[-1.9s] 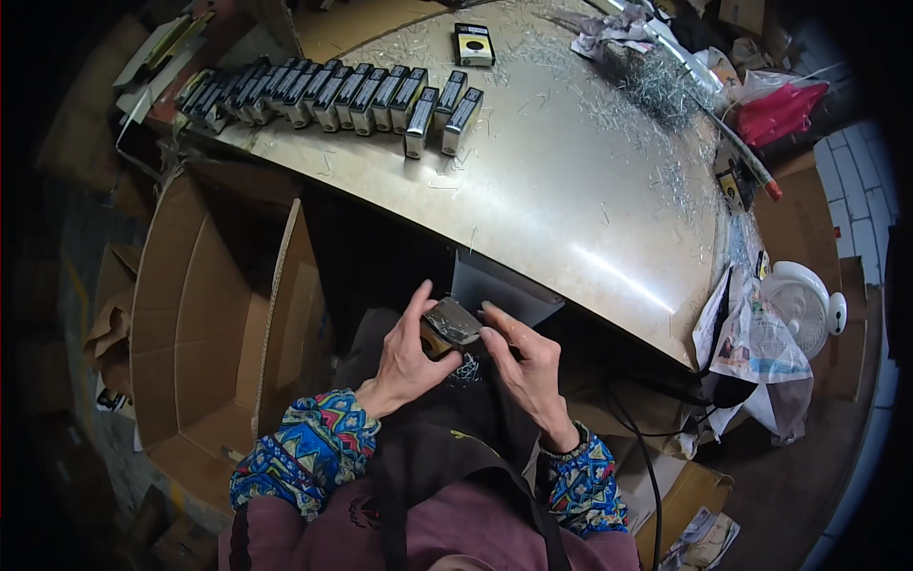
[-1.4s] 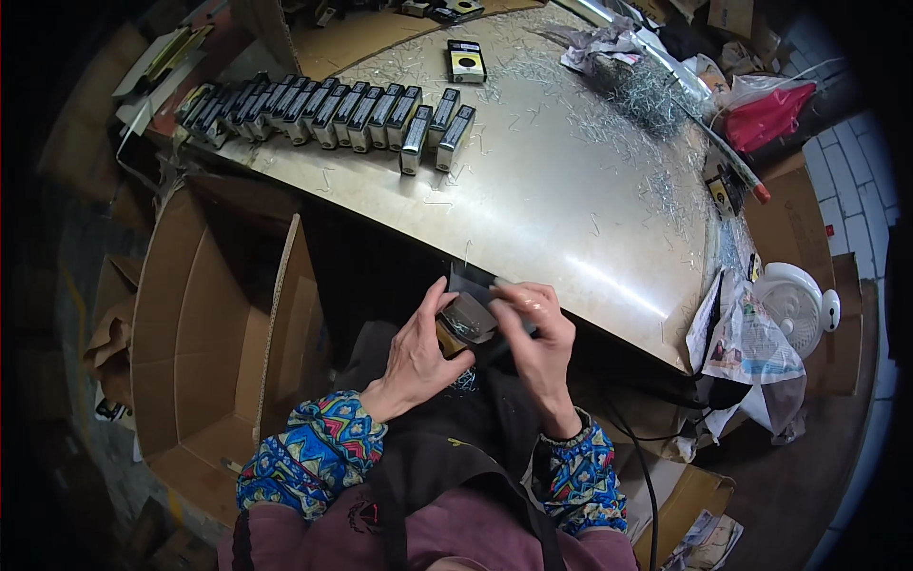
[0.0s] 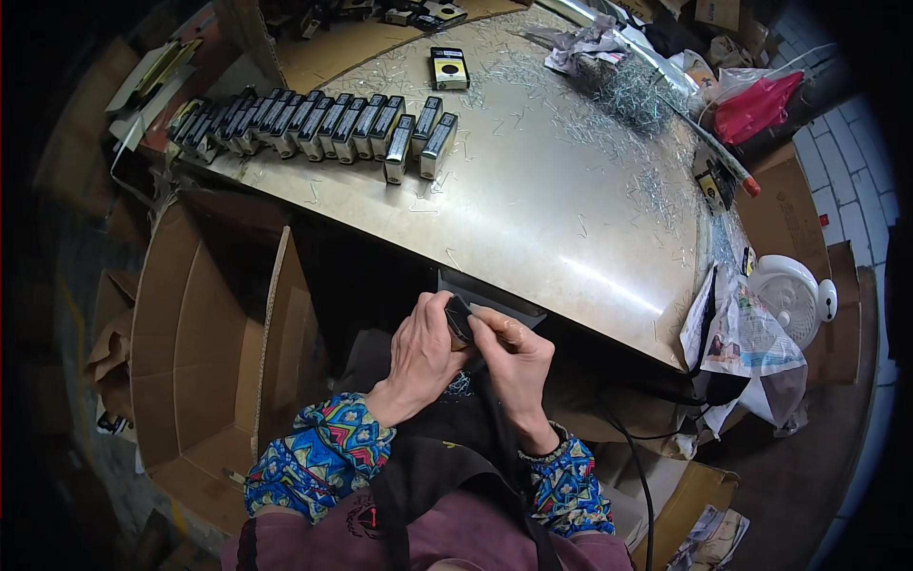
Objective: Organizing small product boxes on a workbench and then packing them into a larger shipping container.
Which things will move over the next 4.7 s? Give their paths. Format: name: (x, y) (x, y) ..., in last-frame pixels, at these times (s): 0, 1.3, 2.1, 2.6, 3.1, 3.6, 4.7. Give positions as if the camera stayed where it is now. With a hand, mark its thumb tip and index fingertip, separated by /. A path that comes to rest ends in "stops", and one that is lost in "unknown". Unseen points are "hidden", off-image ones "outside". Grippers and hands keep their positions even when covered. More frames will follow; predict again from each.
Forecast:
small black and yellow box: (458, 321) (456, 167) stops
small black and yellow box: (449, 69) (463, 72) (390, 348) (440, 390) (439, 382) (415, 353) (461, 325)
handful of metal paper clips: hidden (622, 204) (537, 209) (464, 341) (438, 346) (417, 350) hidden
left hand: (467, 337)/(446, 295) (455, 88)/(449, 64) (388, 327)/(393, 315) (441, 376)/(443, 362) (448, 393)/(431, 354) (432, 372)/(405, 320) (469, 347)/(440, 282)
right hand: (472, 327)/(474, 312) (594, 196)/(605, 178) (508, 230)/(516, 195) (484, 320)/(488, 281) (455, 389)/(444, 365) (478, 358)/(473, 336) (466, 319)/(483, 279)

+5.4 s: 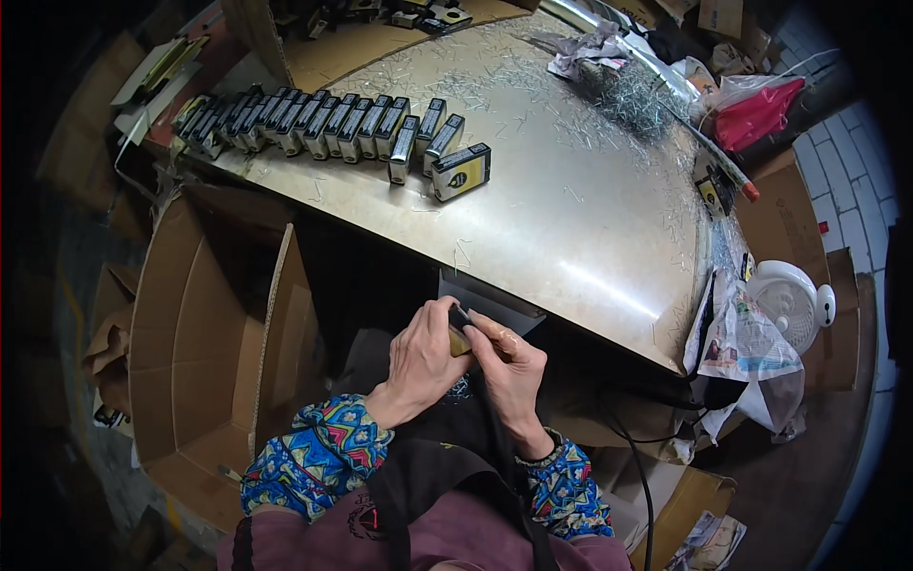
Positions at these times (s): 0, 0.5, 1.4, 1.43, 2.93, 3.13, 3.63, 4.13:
small black and yellow box: (459, 330) (469, 326) (488, 165) (491, 159) (476, 166) stops
small black and yellow box: hidden hidden hidden hidden (484, 94) (502, 94) (490, 78) (398, 363)
handful of metal paper clips: hidden hidden hidden hidden (576, 193) (603, 207) (572, 210) (520, 214)
left hand: (468, 345)/(451, 301) (479, 337)/(460, 303) (480, 164)/(485, 134) (481, 158)/(484, 131) (509, 78)/(510, 70) (505, 106)/(500, 79) (511, 80)/(490, 72) (406, 349)/(407, 338)
right hand: (470, 335)/(473, 315) (482, 336)/(483, 320) (548, 190)/(554, 167) (557, 179)/(564, 160) (560, 200)/(566, 171) (589, 216)/(597, 189) (544, 215)/(552, 186) (493, 224)/(507, 188)

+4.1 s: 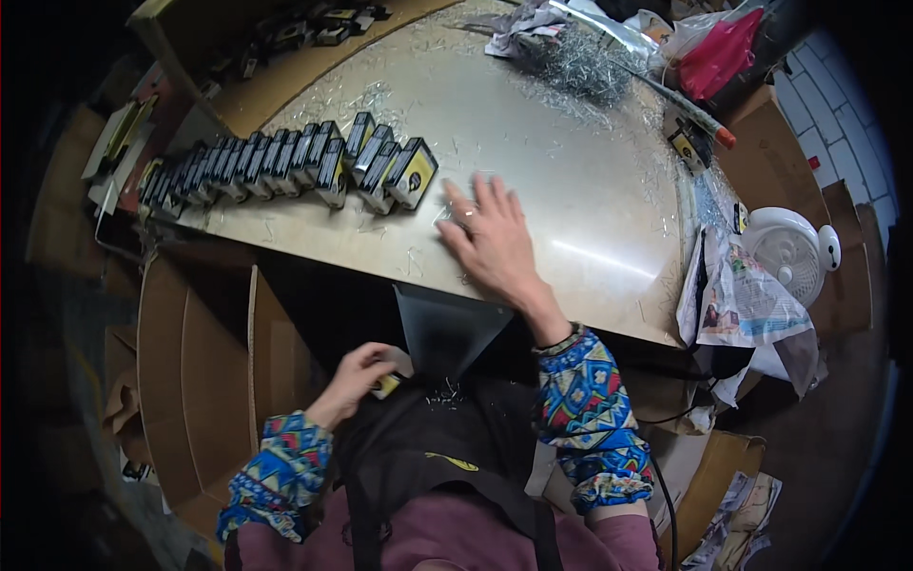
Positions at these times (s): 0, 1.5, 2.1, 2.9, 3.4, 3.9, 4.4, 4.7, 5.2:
small black and yellow box: (385, 378) (419, 357) (422, 334) (430, 348) (433, 342) (445, 334) (428, 190) (425, 198) (425, 198)
handful of metal paper clips: (471, 211) (423, 349) hidden hidden hidden hidden hidden hidden hidden
handful of metal paper clips: hidden hidden hidden hidden hidden hidden hidden (388, 117) (394, 77)
left hand: (390, 364)/(389, 352) (440, 378)/(413, 318) (446, 360)/(407, 302) (451, 357)/(425, 318) (444, 356)/(422, 316) (458, 347)/(440, 311) (424, 179)/(416, 151) (330, 69)/(316, 60) (341, 74)/(326, 57)
right hand: (445, 227)/(453, 187) (450, 364)/(447, 336) (446, 345)/(453, 297) (445, 351)/(444, 331) (446, 346)/(445, 330) (461, 340)/(458, 327) (494, 145)/(501, 124) (381, 140)/(372, 115) (369, 88)/(369, 70)

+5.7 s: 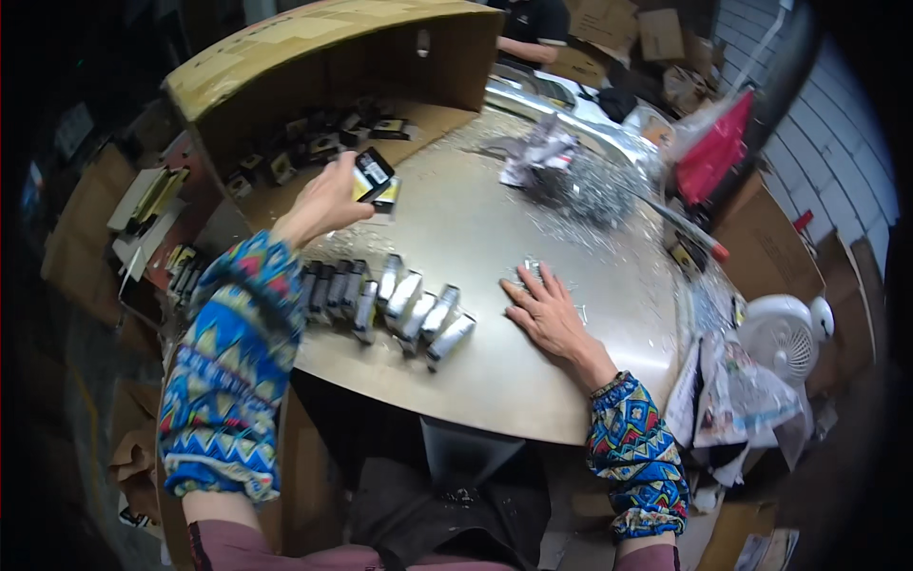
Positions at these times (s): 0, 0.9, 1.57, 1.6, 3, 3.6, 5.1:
small black and yellow box: (371, 174) (415, 490) (447, 490) (449, 491) (458, 454) (460, 449) (470, 450)
handful of metal paper clips: (535, 285) (501, 356) (455, 480) (456, 481) (463, 451) hidden hidden
left hand: (358, 211)/(346, 163) (412, 475)/(419, 466) (455, 500)/(442, 476) (457, 500)/(441, 476) (465, 473)/(441, 424) (471, 464)/(448, 423) (484, 466)/(459, 420)
right hand: (504, 312)/(499, 282) (473, 369)/(480, 334) (486, 469)/(468, 450) (480, 472)/(463, 452) (496, 444)/(495, 435) (473, 459)/(472, 431) (486, 452)/(486, 435)

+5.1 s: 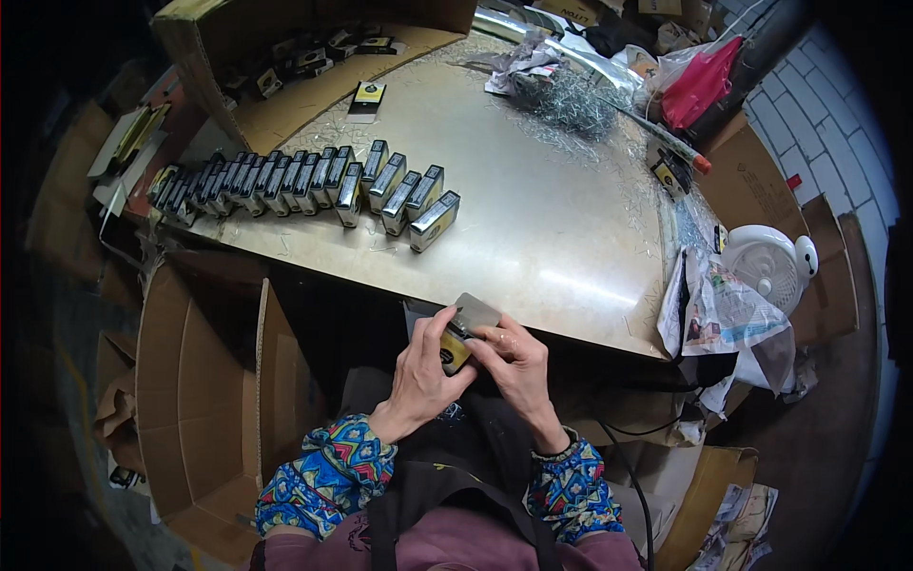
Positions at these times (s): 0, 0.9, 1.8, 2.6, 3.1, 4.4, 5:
row of small black and yellow boxes: (285, 183) (285, 183) (320, 193) (330, 184) (356, 187) (339, 186) (349, 194)
left hand: (472, 364)/(446, 306) (461, 357)/(439, 320) (462, 224)/(436, 171) (295, 160)/(247, 173) (303, 170)/(255, 157) (286, 170)/(239, 167) (264, 171)/(242, 183)
right hand: (475, 344)/(475, 326) (458, 356)/(464, 338) (414, 136)/(388, 154) (287, 147)/(297, 138) (489, 165)/(497, 181) (421, 188)/(436, 212) (452, 221)/(476, 184)

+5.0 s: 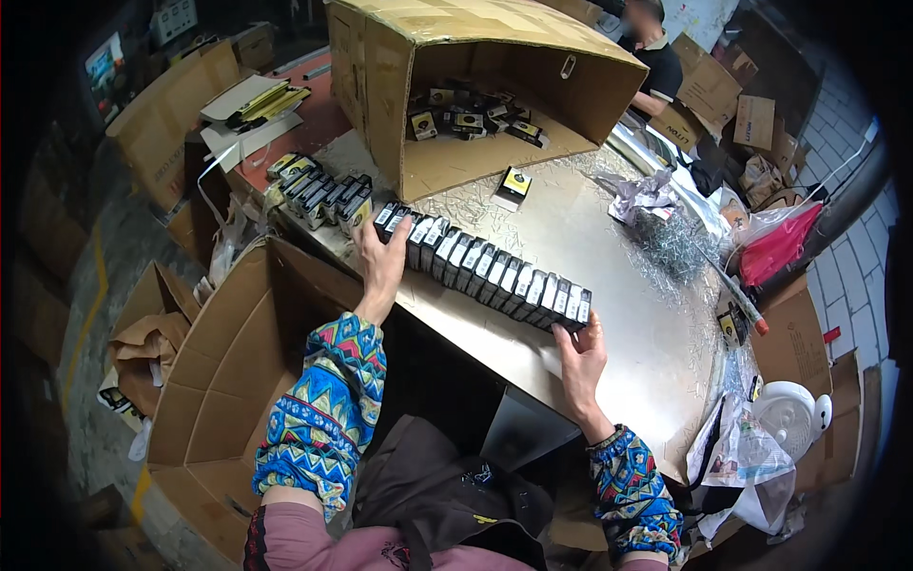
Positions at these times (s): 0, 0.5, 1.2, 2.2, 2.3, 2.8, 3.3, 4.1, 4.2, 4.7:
row of small black and yellow boxes: (479, 270) (348, 274) (322, 408) (341, 393) (342, 393) (337, 395) (331, 387) (336, 387) (319, 394) (338, 387)
small black and yellow box: hidden hidden hidden hidden hidden (383, 416) (389, 405) (367, 367) stops
left hand: (410, 216)/(377, 213) (255, 284)/(252, 280) (286, 380)/(273, 388) (327, 391)/(312, 392) (335, 396)/(323, 399) (366, 411)/(372, 415) (363, 409)/(372, 411) (310, 389)/(319, 405) (276, 384)/(277, 394) (317, 384)/(333, 384)
right hand: (559, 327)/(586, 300) (426, 302)/(456, 249) (367, 414)/(368, 414) (392, 418)/(399, 414) (393, 418)/(398, 413) (384, 402)/(389, 406) (389, 390)/(398, 386) (335, 329)/(341, 317) (290, 327)/(292, 314) (359, 342)/(355, 321)

